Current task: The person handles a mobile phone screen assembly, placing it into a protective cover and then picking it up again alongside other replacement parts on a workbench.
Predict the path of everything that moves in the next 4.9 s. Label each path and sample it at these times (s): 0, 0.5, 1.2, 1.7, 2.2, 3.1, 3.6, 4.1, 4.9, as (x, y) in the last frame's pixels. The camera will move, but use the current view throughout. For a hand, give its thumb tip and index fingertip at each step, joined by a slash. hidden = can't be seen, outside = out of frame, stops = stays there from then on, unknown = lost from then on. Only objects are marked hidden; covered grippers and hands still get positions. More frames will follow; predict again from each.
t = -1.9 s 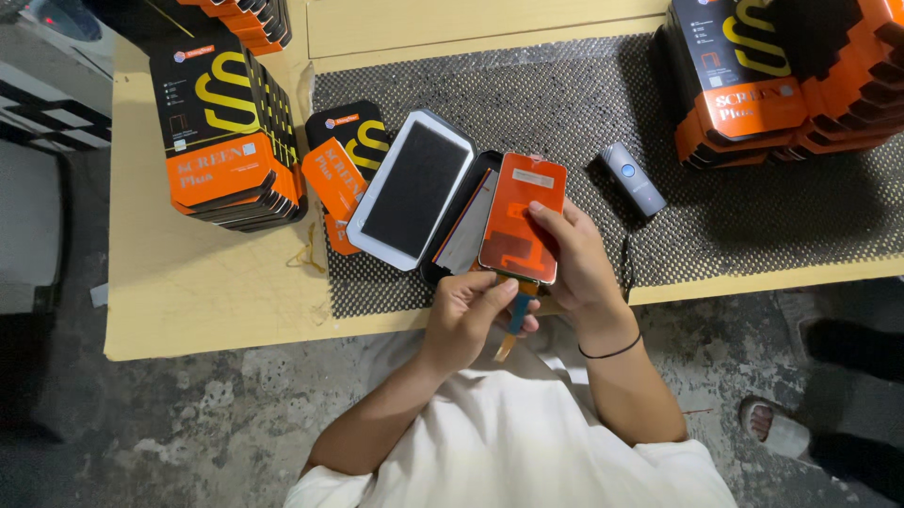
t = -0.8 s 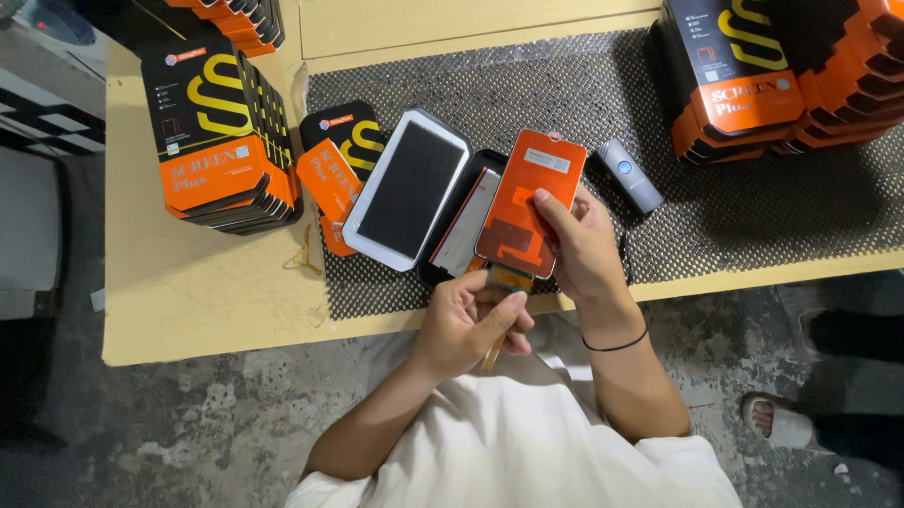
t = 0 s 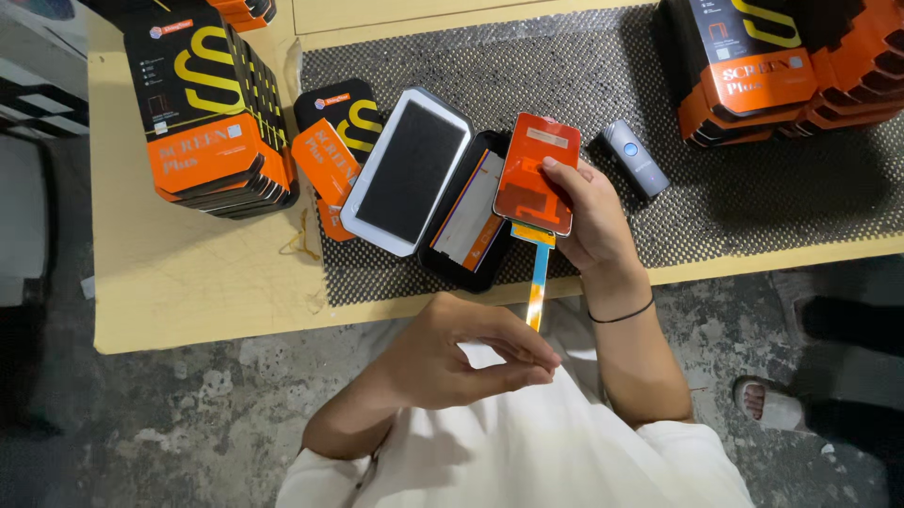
phone screen with orange backing: (538, 175) (538, 173) (535, 189) (450, 179) (440, 174) (428, 168) (429, 169) (492, 206) (533, 237)
gray handheld barcode scanner: (634, 159) (634, 159) (634, 159) (618, 150) (623, 161) (606, 251) (604, 234) (624, 163) (640, 167)
left hand: (549, 374)/(560, 358) (554, 367)/(560, 356) (454, 249)/(460, 214) (452, 233)/(455, 200) (466, 234)/(443, 188) (458, 224)/(425, 183) (463, 225)/(431, 184) (508, 275)/(491, 211) (512, 334)/(511, 232)
right hand: (545, 161)/(537, 158) (545, 161)/(535, 156) (538, 189)/(541, 165) (569, 180)/(598, 156) (609, 174)/(625, 155) (583, 259)/(597, 245) (590, 240)/(595, 226) (608, 179)/(634, 131) (573, 196)/(579, 143)

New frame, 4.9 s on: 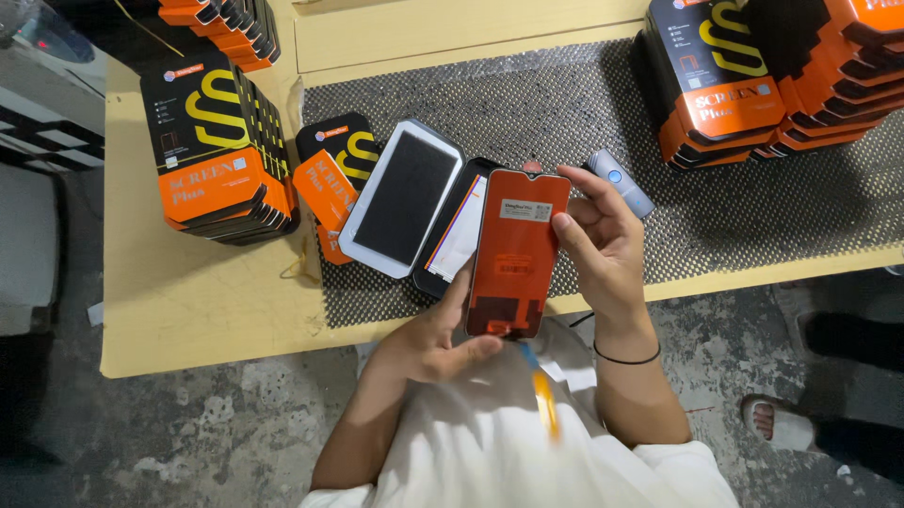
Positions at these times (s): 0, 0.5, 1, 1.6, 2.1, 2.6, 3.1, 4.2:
phone screen with orange backing: (517, 253) (537, 301) (525, 204) (474, 228) (480, 232) hidden hidden hidden
black hinged tin case: (431, 212) (431, 212) (431, 212) (426, 213) (453, 227) (472, 224) (473, 236) (530, 167)
orange cardboard sleeve: (325, 188) (325, 188) (325, 188) (325, 188) (325, 188) (325, 188) (309, 184) (417, 241)
left hand: (503, 347)/(500, 249) (471, 342)/(507, 267) (411, 266)/(430, 234) (352, 250)/(333, 232) (429, 276)/(421, 254) (491, 302)/(500, 286) (403, 216)/(371, 182) (462, 266)/(400, 202)
right hand: (557, 215)/(561, 165) (571, 284)/(527, 201) (549, 197)/(561, 173) (485, 227)/(516, 175) (547, 176)/(555, 146) (511, 207)/(532, 172) (519, 210)/(543, 163) (589, 177)/(633, 147)

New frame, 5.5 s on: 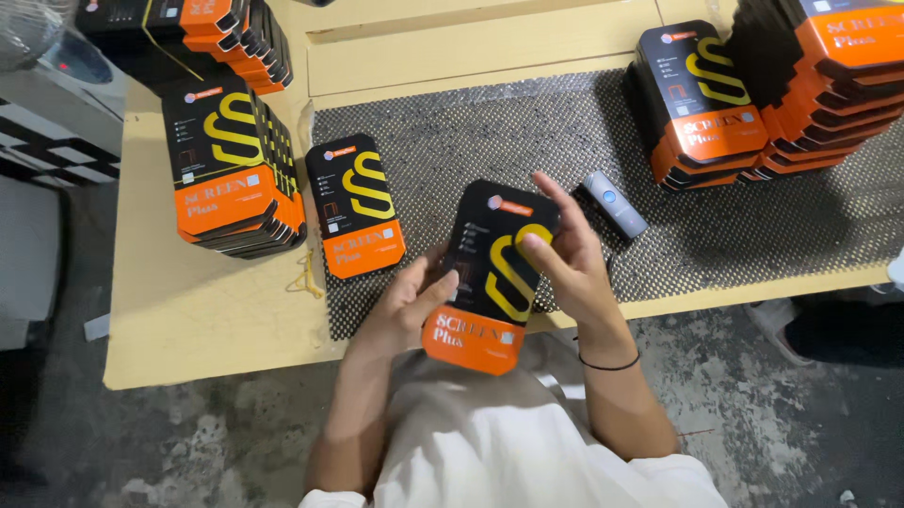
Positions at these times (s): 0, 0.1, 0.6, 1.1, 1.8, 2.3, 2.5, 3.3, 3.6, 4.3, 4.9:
black hinged tin case: (494, 272) (488, 271) (471, 218) (698, 93) (708, 88) stops
orange cardboard sleeve: (473, 340) (484, 338) (522, 265) (705, 144) (731, 133) stops
black hinged tin case: (355, 205) (355, 205) (355, 205) (353, 203) (448, 218) (507, 216) (510, 216) (476, 233) (469, 233) (434, 217) (426, 220)
orange cardboard sleeve: (364, 250) (364, 250) (364, 250) (369, 246) (429, 278) (453, 283) (455, 283) (365, 277) stops
phone screen with orange backing: hidden hidden hidden hidden hidden hidden hidden hidden hidden (470, 235) (496, 226)
left hand: (465, 279)/(480, 256) (469, 278)/(481, 262) (470, 263)/(441, 211) (396, 236)/(339, 222) (465, 296)/(416, 231) (486, 321)/(436, 238) (489, 320)/(430, 235) (502, 293)/(454, 229) (494, 286)/(446, 231) (470, 302)/(419, 228) (471, 304)/(414, 228)
right hand: (528, 236)/(542, 173) (529, 233)/(541, 176) (480, 294)/(490, 220) (669, 129)/(712, 87) (534, 238)/(557, 168) (554, 225)/(595, 176) (554, 224)/(595, 180) (528, 235)/(535, 194) (514, 269)/(521, 203) (486, 222)/(514, 190) (546, 205)/(572, 169)

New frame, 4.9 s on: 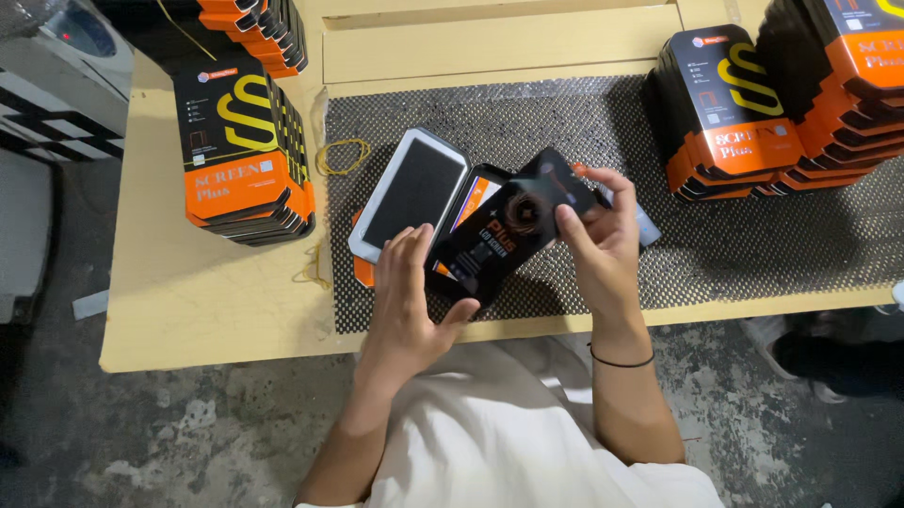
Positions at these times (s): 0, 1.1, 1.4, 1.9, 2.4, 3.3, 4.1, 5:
phone screen with orange backing: (511, 226) (512, 218) (514, 223) (516, 218) (532, 225) (509, 230) (527, 295) (522, 253)
left hand: (482, 303)/(429, 224) (498, 278)/(486, 259) (504, 298)/(490, 273) (535, 289)/(507, 241) (530, 325)/(503, 254) (495, 329)/(466, 260) (481, 291)/(488, 300) (454, 225)/(459, 242)
right hand: (564, 207)/(592, 172) (523, 306)/(525, 310) (638, 224)/(642, 225) (618, 198)/(615, 197) (640, 210)/(638, 203) (626, 220)/(628, 221) (594, 229)/(599, 239) (597, 165)/(598, 170)

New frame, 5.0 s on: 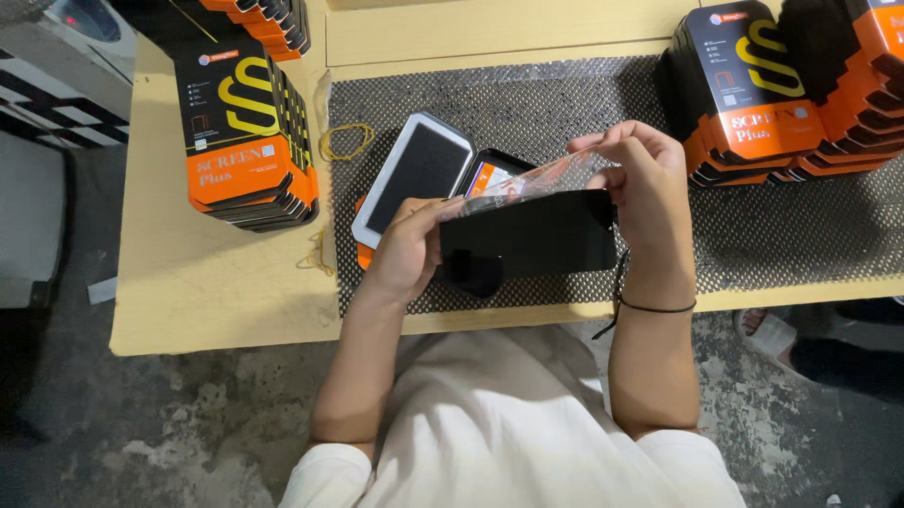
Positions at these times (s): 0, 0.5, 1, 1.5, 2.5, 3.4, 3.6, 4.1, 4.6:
phone screen with orange backing: (527, 237) (480, 262) (514, 252) (528, 251) (515, 235) (541, 260) (548, 252) (543, 214) (518, 217)
left hand: (458, 208)/(463, 226) (395, 215)/(404, 230) (461, 252)/(482, 256) (458, 257)/(489, 255) (445, 251)/(473, 255) (427, 255)/(489, 262) (490, 278)/(503, 267) (513, 304)/(511, 250) (500, 281)/(517, 299)
right hand: (606, 145)/(607, 150) (572, 176)/(577, 179) (623, 229)/(623, 237) (668, 200)/(669, 204) (599, 204)/(587, 198) (569, 243)/(596, 235) (568, 221)/(586, 236) (550, 210)/(550, 191) (524, 210)/(518, 199)

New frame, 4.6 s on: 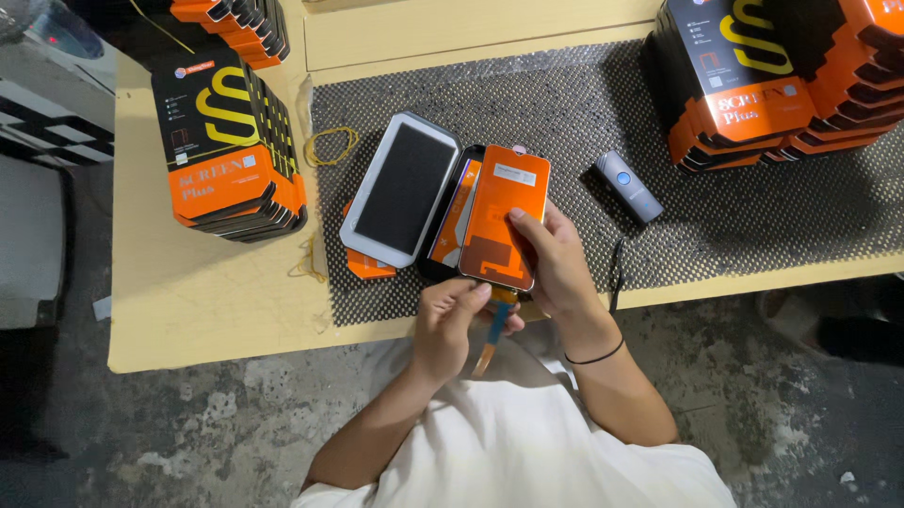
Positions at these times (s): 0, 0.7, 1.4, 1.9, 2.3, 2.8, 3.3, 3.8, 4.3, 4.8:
gray handheld barcode scanner: (627, 188) (627, 188) (627, 188) (627, 188) (627, 188) (627, 188) (627, 188) (627, 188) (620, 188) (597, 253)
phone screen with orange backing: (506, 217) (505, 218) (537, 203) (531, 204) (535, 200) (536, 199) (542, 197) (462, 212) (423, 197) (417, 190)
left hand: (490, 283)/(508, 300) (513, 298)/(504, 314) (524, 378)/(520, 337) (536, 408)/(537, 384) (540, 388)/(544, 375) (535, 391)/(538, 374) (458, 314)/(466, 285) (453, 253)/(462, 229) (451, 248)/(429, 217) (449, 244)/(412, 213)
right hand: (512, 210)/(506, 198) (510, 210)/(506, 197) (545, 197)/(534, 193) (541, 196)/(529, 192) (544, 188)/(534, 184) (544, 188)/(535, 182) (548, 195)/(544, 185) (519, 222)/(539, 175) (609, 202)/(627, 185) (579, 263)/(591, 245)

